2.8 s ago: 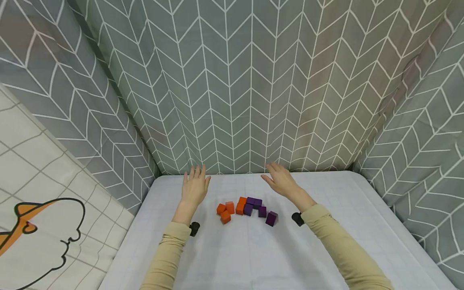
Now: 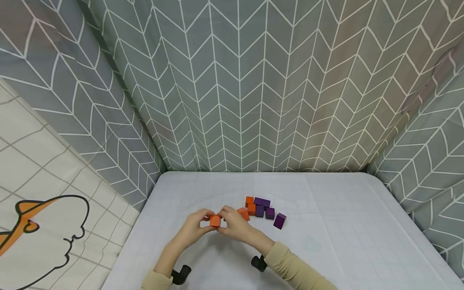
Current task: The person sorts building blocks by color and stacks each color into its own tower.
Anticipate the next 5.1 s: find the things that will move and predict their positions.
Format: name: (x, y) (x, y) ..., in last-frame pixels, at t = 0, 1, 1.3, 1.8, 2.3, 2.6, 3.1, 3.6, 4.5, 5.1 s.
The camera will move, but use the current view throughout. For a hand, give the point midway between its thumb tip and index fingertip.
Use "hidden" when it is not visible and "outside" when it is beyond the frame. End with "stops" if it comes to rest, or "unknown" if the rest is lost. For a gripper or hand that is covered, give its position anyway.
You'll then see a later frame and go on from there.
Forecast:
orange cube block: (215, 222) (211, 247) stops
orange cube block: (234, 220) (234, 220) (234, 220) (234, 220) (236, 218) (236, 218) (235, 219) (236, 220) (238, 213) (226, 228)
left hand: (214, 225) (211, 252) stops
right hand: (213, 227) (210, 253) (210, 253) (215, 235) (234, 216) (235, 219) (231, 223) (234, 226) (234, 218) (223, 232)

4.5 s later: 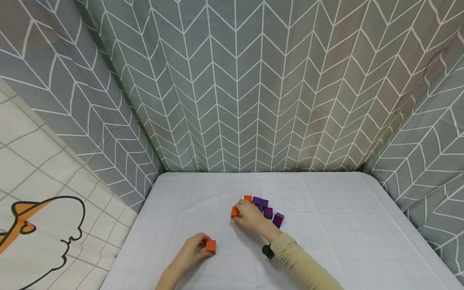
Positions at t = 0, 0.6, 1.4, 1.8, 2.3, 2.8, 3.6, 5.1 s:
orange cube block: (236, 212) (225, 226) (219, 245) stops
orange cube block: (248, 198) (248, 198) (248, 198) (248, 198) (248, 198) (248, 198) (247, 198) (245, 189)
right hand: (232, 217) (221, 230) (215, 252) (214, 252) (215, 253) (215, 243) (241, 199) (240, 193)

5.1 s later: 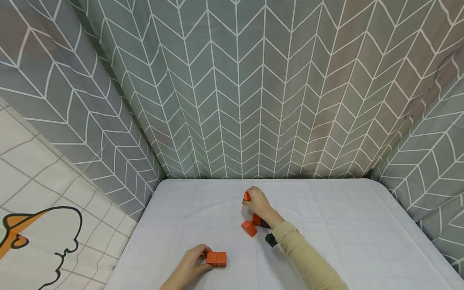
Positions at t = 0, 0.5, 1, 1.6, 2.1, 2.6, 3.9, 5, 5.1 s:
orange cube block: (247, 197) (234, 194) (213, 232) (208, 256) (208, 255) (208, 254) hidden (210, 254) (210, 254)
right hand: (243, 201) (228, 198) (205, 236) (201, 261) stops

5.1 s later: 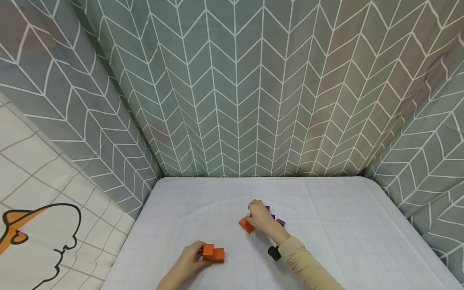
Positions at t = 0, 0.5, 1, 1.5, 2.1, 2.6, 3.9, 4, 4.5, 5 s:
orange cube block: hidden (253, 215) (254, 216) (253, 218) (253, 218) (254, 216) (220, 245) stops
right hand: (246, 216) (254, 218) (254, 221) (253, 223) (253, 224) (253, 221) (218, 252) (218, 254) stops

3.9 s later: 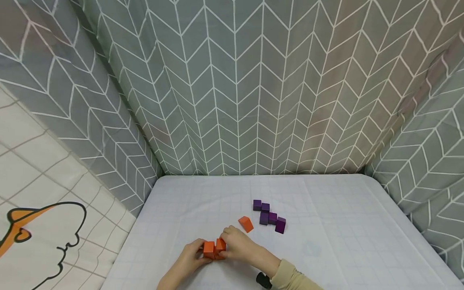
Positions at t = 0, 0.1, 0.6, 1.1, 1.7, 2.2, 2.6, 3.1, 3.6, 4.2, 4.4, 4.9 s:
right hand: (219, 252) (219, 253) (218, 255) (218, 255) (218, 256) (217, 256) (217, 233) (233, 214) (239, 227) (244, 229) stops

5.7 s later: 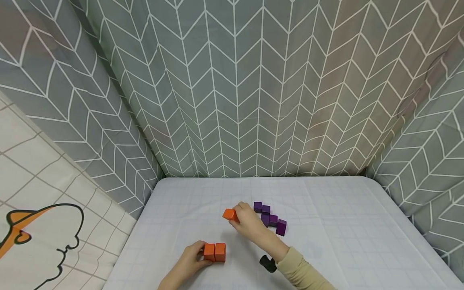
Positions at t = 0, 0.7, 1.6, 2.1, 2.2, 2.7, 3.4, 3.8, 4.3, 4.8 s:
orange triangular block: (230, 214) (215, 239) (212, 246) (212, 246) (212, 246) (212, 246) (212, 246) (215, 249) stops
right hand: (230, 220) (214, 244) (213, 252) (213, 252) (213, 252) (213, 253) (212, 252) (217, 238) (241, 203) (263, 214)

